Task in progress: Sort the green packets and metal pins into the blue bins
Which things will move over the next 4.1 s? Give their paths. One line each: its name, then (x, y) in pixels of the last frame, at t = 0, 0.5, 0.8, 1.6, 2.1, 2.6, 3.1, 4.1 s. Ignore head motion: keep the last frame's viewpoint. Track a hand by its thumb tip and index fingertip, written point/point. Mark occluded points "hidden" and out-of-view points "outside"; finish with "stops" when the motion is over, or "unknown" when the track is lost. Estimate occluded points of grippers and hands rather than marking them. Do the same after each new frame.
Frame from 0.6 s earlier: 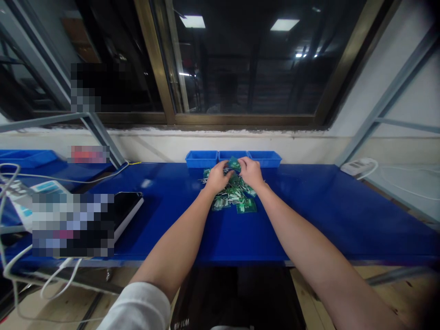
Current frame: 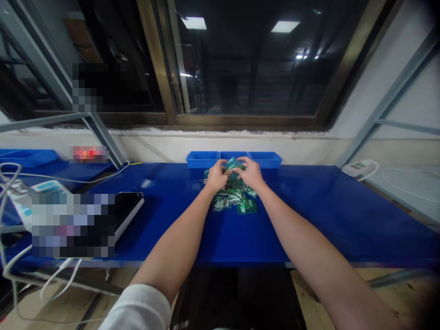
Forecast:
green packet: (232, 166) (236, 166) (240, 162) (205, 150) hidden hidden hidden hidden
left hand: (231, 172)/(229, 163) (231, 169)/(225, 161) (226, 167)/(221, 159) (207, 156)/(204, 151) (227, 170)/(224, 162) (234, 179)/(231, 176) (233, 173)/(232, 172) (227, 168)/(227, 167)
right hand: (234, 168)/(235, 160) (242, 165)/(241, 164) (246, 163)/(245, 159) (239, 172)/(237, 166) (235, 182)/(238, 173) (235, 179)/(235, 179) (240, 166)/(238, 169) (238, 167)/(239, 164)

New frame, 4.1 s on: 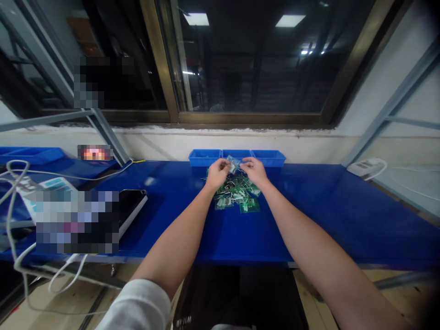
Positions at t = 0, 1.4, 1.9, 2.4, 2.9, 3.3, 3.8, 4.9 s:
green packet: (234, 165) (204, 156) (204, 156) (204, 156) (204, 156) (204, 156) hidden hidden
green packet: hidden hidden hidden (238, 169) (240, 167) (236, 162) (215, 157) (200, 155)
left hand: (230, 166)/(230, 165) (227, 184)/(226, 180) (222, 184)/(225, 181) (235, 165)/(234, 165) (229, 172)/(232, 160) (232, 166)/(229, 159) (211, 159)/(212, 157) (225, 173)/(228, 170)
right hand: (240, 165)/(242, 162) (249, 171)/(249, 172) (247, 171)/(246, 172) (233, 175)/(233, 166) (246, 167)/(238, 165) (236, 169)/(240, 157) (237, 170)/(239, 160) (250, 176)/(251, 176)

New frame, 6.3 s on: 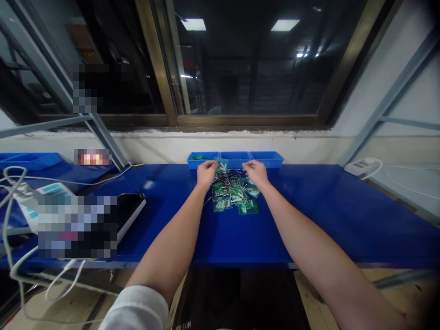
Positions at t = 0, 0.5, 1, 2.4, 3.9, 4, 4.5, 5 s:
green packet: (221, 165) (206, 158) hidden hidden hidden hidden hidden hidden
green packet: hidden hidden hidden (228, 169) (202, 158) stops
green packet: hidden hidden hidden hidden (238, 194) (238, 191) (235, 183) (234, 173)
left hand: (217, 164)/(218, 164) (211, 162)/(205, 153) (214, 163)/(209, 156) (232, 173)/(230, 172) (229, 179)/(225, 169) (229, 180)/(226, 170) (230, 176)/(227, 169) (229, 175)/(230, 170)

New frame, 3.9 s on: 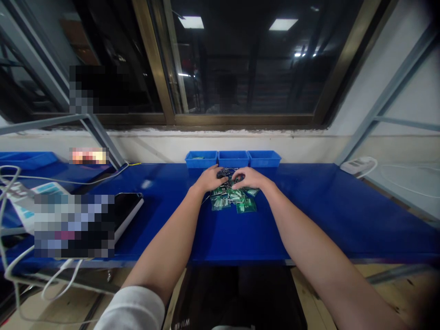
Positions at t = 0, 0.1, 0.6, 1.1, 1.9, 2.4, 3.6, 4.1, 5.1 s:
green packet: (236, 192) (236, 190) (233, 182) (232, 172) (224, 164) (202, 158) hidden hidden hidden
left hand: (227, 178)/(223, 168) (227, 179)/(224, 169) (228, 175)/(225, 169) (227, 174)/(228, 169) (219, 165)/(220, 163) (212, 165)/(203, 151) (227, 177)/(225, 174) (227, 178)/(229, 178) (231, 178)/(232, 174)
right hand: (233, 188)/(233, 182) (235, 194)/(232, 184) (232, 183)/(235, 176) (233, 171)/(238, 169) (236, 166)/(239, 167) (237, 170)/(238, 169) (230, 180)/(230, 176) (231, 180)/(231, 182) (231, 171)/(232, 173)

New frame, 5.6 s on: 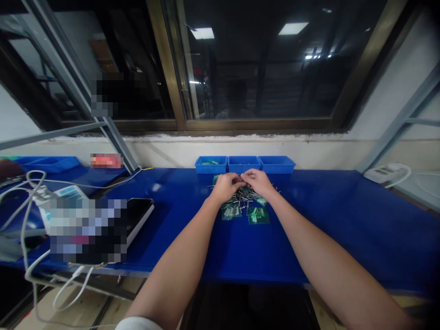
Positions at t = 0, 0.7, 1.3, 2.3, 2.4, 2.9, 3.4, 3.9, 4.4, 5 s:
metal pin: hidden hidden hidden hidden hidden hidden hidden (241, 178) (242, 177) (256, 170)
left hand: (244, 184)/(242, 183) (239, 180)/(241, 179) (240, 179)/(240, 173) (240, 185)/(236, 179) (243, 188)/(237, 181) (240, 187)/(238, 188) (240, 186)/(239, 187) (240, 180)/(239, 185) (237, 178)/(237, 182) (236, 176)/(238, 173)
right hand: (241, 177)/(244, 178) (242, 177)/(243, 177) (245, 176)/(245, 177) (248, 177)/(249, 164) (248, 176)/(249, 165) (242, 187)/(241, 186) (245, 185)/(244, 188) (244, 178)/(241, 180) (244, 175)/(245, 178) (256, 171)/(254, 171)

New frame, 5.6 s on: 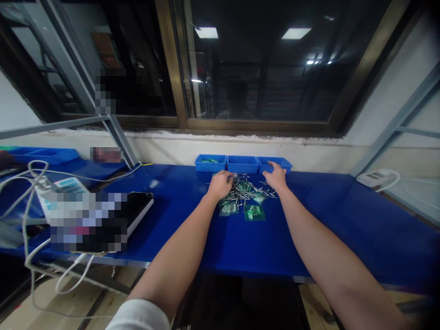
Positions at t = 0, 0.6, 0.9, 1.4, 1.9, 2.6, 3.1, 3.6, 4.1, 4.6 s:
left hand: (231, 178)/(234, 176) (241, 186)/(237, 177) (241, 188)/(237, 181) (239, 182)/(240, 176) (238, 180)/(239, 180) (238, 178)/(238, 178) (234, 178)/(234, 174) stops
right hand: (265, 172)/(268, 162) (250, 180)/(251, 178) (243, 185)/(244, 185) (241, 178)/(239, 180) (240, 177)/(242, 182) (243, 177)/(242, 176) (252, 173)/(254, 162) (254, 175)/(252, 172) (251, 186)/(250, 187) (249, 184)/(250, 188)

